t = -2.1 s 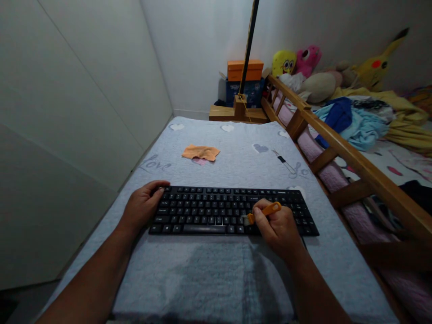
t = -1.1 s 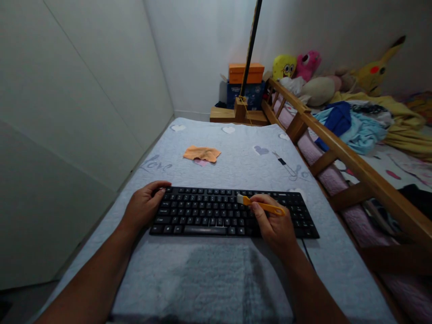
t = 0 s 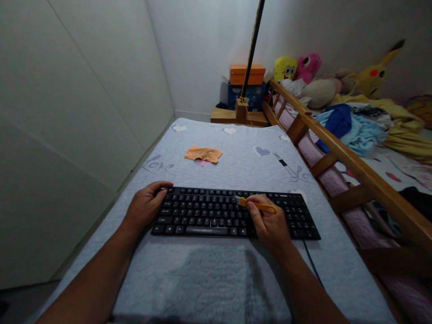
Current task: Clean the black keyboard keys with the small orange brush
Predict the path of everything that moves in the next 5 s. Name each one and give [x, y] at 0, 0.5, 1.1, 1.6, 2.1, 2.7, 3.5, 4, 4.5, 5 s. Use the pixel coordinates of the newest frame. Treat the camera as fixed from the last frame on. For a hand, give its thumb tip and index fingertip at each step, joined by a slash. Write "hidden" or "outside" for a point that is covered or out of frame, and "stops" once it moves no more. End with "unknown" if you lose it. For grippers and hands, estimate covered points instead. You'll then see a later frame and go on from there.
small orange brush: [257, 205] [254, 204] [259, 208] [262, 208] [261, 213] [262, 213] [264, 217] [263, 215] [259, 217] [261, 219]
right hand: [250, 202]/[244, 205] [250, 203]/[244, 206] [254, 204]/[249, 211] [255, 204]/[250, 212] [256, 208]/[252, 218] [258, 209]/[255, 220] [258, 213]/[258, 226] [258, 210]/[253, 219] [254, 213]/[251, 224] [256, 215]/[253, 227]

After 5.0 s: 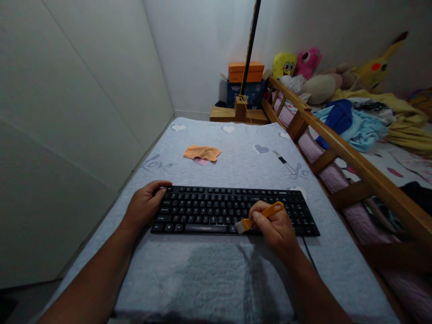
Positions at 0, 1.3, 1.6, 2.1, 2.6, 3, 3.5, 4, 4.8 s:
small orange brush: [260, 216] [259, 214] [254, 215] [253, 217] [261, 211] [250, 212] [250, 214] [251, 194] [244, 198]
right hand: [254, 212]/[252, 224] [254, 209]/[248, 216] [247, 210]/[242, 217] [247, 212]/[244, 222] [255, 206]/[249, 213] [244, 208]/[239, 212] [244, 209]/[240, 218] [245, 191]/[241, 199] [238, 194]/[236, 203]

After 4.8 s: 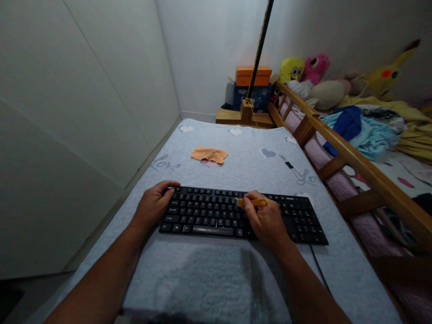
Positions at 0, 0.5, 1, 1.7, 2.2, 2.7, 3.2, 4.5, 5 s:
small orange brush: [253, 202] [257, 202] [246, 202] [255, 204] [251, 207] [251, 208] [253, 210] [248, 219] [254, 215]
right hand: [248, 198]/[244, 206] [250, 198]/[246, 207] [241, 199]/[236, 204] [250, 198]/[245, 208] [247, 202]/[244, 213] [247, 202]/[243, 213] [248, 205]/[246, 216] [243, 214]/[242, 227] [248, 209]/[244, 221]

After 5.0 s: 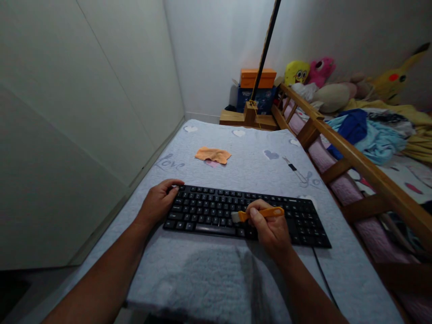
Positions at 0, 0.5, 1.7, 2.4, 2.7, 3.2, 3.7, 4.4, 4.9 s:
small orange brush: [257, 214] [249, 217] [246, 210] [248, 211] [252, 209] [241, 204] [241, 205] [243, 193] [232, 197]
right hand: [251, 209]/[247, 220] [244, 212]/[240, 222] [242, 207]/[237, 212] [243, 208]/[238, 214] [247, 204]/[241, 212] [236, 202]/[231, 204] [236, 202]/[232, 207] [239, 194]/[234, 196] [228, 198]/[224, 201]

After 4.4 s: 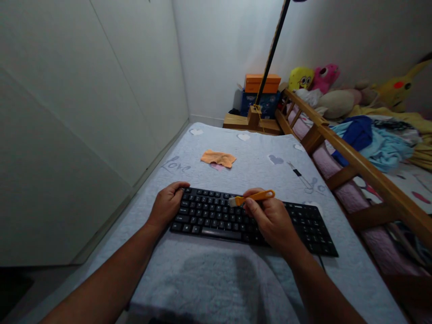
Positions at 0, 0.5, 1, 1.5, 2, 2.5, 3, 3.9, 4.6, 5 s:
small orange brush: [252, 198] [240, 202] [239, 203] [242, 204] [243, 202] [234, 202] [230, 205] [240, 203] [235, 204] [245, 203]
left hand: [184, 190]/[190, 187] [186, 188]/[190, 183] [188, 181]/[191, 178] [187, 182]/[191, 179] [187, 182]/[191, 181] [189, 180]/[190, 174] [189, 180]/[189, 172] [188, 181]/[190, 176] [190, 181]/[192, 178] [190, 182]/[192, 180]
right hand: [248, 199]/[242, 201] [236, 202]/[232, 205] [236, 204]/[231, 207] [238, 204]/[232, 206] [239, 203]/[234, 204] [231, 202]/[226, 203] [226, 205]/[221, 206] [236, 202]/[229, 205] [232, 204]/[226, 205] [242, 203]/[237, 205]

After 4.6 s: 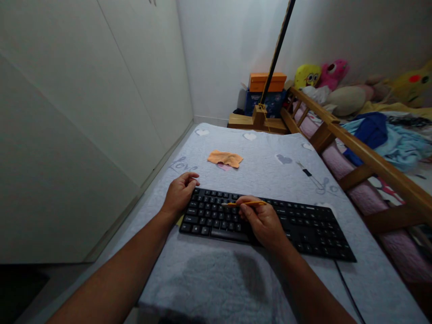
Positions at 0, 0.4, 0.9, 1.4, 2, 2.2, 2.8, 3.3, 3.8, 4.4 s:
small orange brush: [245, 204] [255, 204] [252, 205] [252, 204] [271, 206] [278, 206] [293, 207] [301, 207] [318, 206] [318, 207]
right hand: [241, 205]/[235, 206] [252, 203]/[246, 206] [247, 206]/[241, 207] [249, 206]/[243, 208] [268, 207]/[262, 208] [275, 207]/[269, 209] [290, 208]/[283, 210] [300, 208]/[292, 210] [314, 203]/[308, 206] [311, 204]/[307, 205]

